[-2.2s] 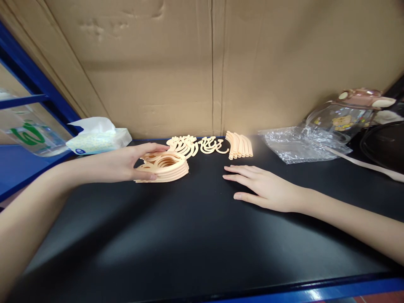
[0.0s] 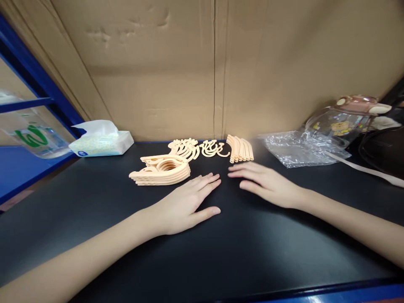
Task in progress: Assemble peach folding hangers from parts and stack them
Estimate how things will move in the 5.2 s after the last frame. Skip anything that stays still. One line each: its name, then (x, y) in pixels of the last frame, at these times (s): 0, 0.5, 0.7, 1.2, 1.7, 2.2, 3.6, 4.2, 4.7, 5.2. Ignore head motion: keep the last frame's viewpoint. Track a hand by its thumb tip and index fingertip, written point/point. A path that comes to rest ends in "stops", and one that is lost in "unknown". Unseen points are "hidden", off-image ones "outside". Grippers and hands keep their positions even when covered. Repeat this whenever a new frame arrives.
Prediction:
peach curved hanger arm: hidden (248, 146) (252, 147) (262, 150) (239, 174) (231, 197) (231, 209) stops
peach curved hanger arm: hidden (250, 145) (253, 145) (263, 149) (240, 170) (231, 192) (228, 203) stops
right hand: (242, 184)/(231, 173) (252, 156)/(247, 156) (255, 156)/(256, 157) (271, 151)/(272, 150) (252, 176)/(252, 176) (245, 198)/(245, 200) (241, 214)/(236, 200) (218, 148)/(220, 149) (211, 145)/(214, 150) (211, 142)/(214, 145)

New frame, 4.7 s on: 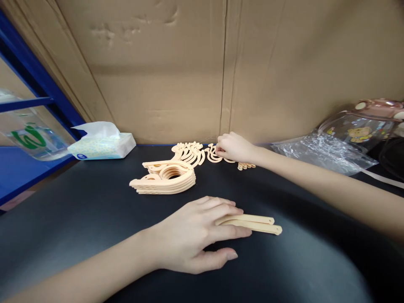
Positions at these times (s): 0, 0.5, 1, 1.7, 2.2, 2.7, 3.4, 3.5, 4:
peach hanger hook: (225, 158) (223, 155) (245, 194) (251, 195) (252, 193) (251, 192) (253, 193) stops
peach hanger end clip: hidden hidden hidden hidden (196, 157) (197, 156) (202, 156) (203, 156) (214, 157)
peach hanger end clip: hidden hidden hidden hidden (202, 157) (202, 157) (206, 155) (206, 155) (220, 152)
left hand: (235, 256)/(253, 235) (240, 273)/(253, 236) (244, 279)/(262, 227) (223, 174)/(221, 158) (201, 150)/(192, 148) (203, 152)/(191, 149) (205, 153)/(201, 148) (205, 152)/(201, 147) (221, 143)/(218, 146)
right hand: (219, 151)/(222, 155) (219, 147)/(222, 151) (262, 199)/(262, 204) (258, 206)/(267, 205) (263, 200)/(265, 204) stops

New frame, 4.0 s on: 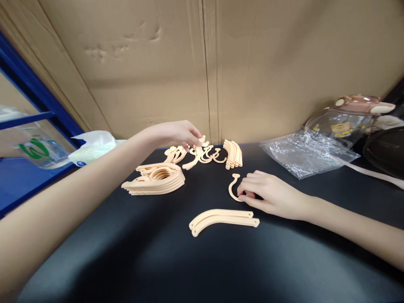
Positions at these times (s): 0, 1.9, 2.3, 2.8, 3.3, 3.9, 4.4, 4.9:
peach hanger end clip: (194, 159) (194, 192) stops
peach hanger end clip: (203, 154) (215, 185) (215, 185) (215, 185) (213, 183) (213, 181) (210, 183) (210, 183)
right hand: (241, 196)/(243, 200) (240, 197)/(243, 200) (240, 196)/(242, 200) (241, 190)/(241, 192) (243, 184)/(232, 180) (236, 190)/(235, 192) (237, 190)/(234, 192) (237, 189)/(239, 191)

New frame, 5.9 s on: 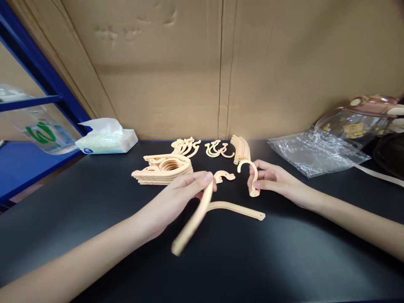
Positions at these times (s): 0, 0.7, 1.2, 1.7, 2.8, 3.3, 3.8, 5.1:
peach curved hanger arm: (197, 217) (196, 196) (202, 193) (203, 195) (201, 195) stops
peach hanger hook: (254, 170) (245, 167) (244, 169) (238, 170) stops
left hand: (216, 175)/(213, 197) (216, 202)/(221, 201) (223, 198)/(218, 207) (226, 200)/(215, 207) (221, 201)/(222, 194) (221, 200)/(221, 193) (221, 201)/(219, 200) (221, 200)/(214, 202)
right hand: (251, 183)/(256, 177) (238, 177)/(241, 174) (237, 180)/(236, 167) (236, 183)/(228, 164) (233, 185)/(230, 167) (233, 184)/(232, 167) (232, 183)/(233, 168) (234, 178)/(234, 164)

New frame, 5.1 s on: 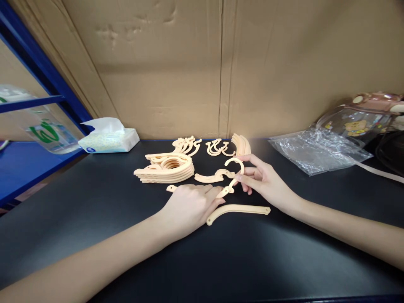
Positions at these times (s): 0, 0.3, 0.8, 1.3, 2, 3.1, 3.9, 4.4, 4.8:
peach curved hanger arm: (201, 194) (201, 195) (200, 196) (200, 201) (196, 206) (194, 215) (198, 213) (190, 215) (192, 218)
peach curved hanger arm: (238, 209) (238, 209) (238, 209) (233, 209) (238, 206) (245, 196) (247, 201) stops
peach hanger hook: (242, 169) (242, 169) (241, 171) (228, 163) (224, 164) (228, 173) (230, 173) (225, 176) (228, 177)
left hand: (222, 198)/(215, 200) (221, 198)/(215, 200) (221, 200)/(217, 197) (219, 192)/(221, 191) (220, 185)/(219, 191) (225, 191)/(223, 200) (228, 196)/(220, 204) (223, 193)/(221, 203) (226, 198)/(222, 204)
right hand: (235, 176)/(235, 162) (235, 176)/(235, 163) (233, 178)/(235, 166) (231, 212)/(228, 205) (238, 199)/(229, 203) (230, 206)/(232, 198) (230, 213)/(233, 204) (229, 208)/(230, 200) (229, 211)/(233, 204)

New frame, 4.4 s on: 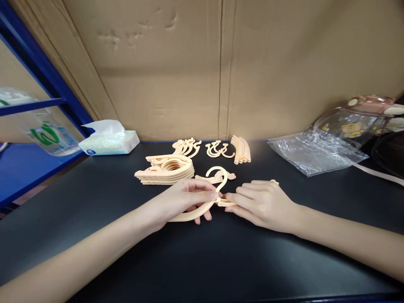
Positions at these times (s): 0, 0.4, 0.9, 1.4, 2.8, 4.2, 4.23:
peach curved hanger arm: (191, 215) (193, 218) (195, 216) (196, 213) (186, 201) (239, 202) (239, 200)
peach curved hanger arm: (245, 198) (245, 200) (246, 203) (246, 203) (244, 199) (243, 162) (243, 162)
peach hanger hook: (225, 177) (228, 178) (228, 176) (229, 176) (234, 185) (245, 170) (245, 170)
left hand: (223, 194)/(221, 204) (226, 198)/(222, 205) (228, 199)/(220, 207) (227, 199)/(218, 206) (229, 217)/(206, 213) (227, 205)/(227, 200) (226, 204)/(227, 199)
right hand: (229, 208)/(230, 200) (230, 211)/(233, 204) (230, 213)/(235, 206) (230, 213)/(237, 207) (226, 213)/(244, 196) (261, 172)/(250, 173) (263, 171)/(249, 171)

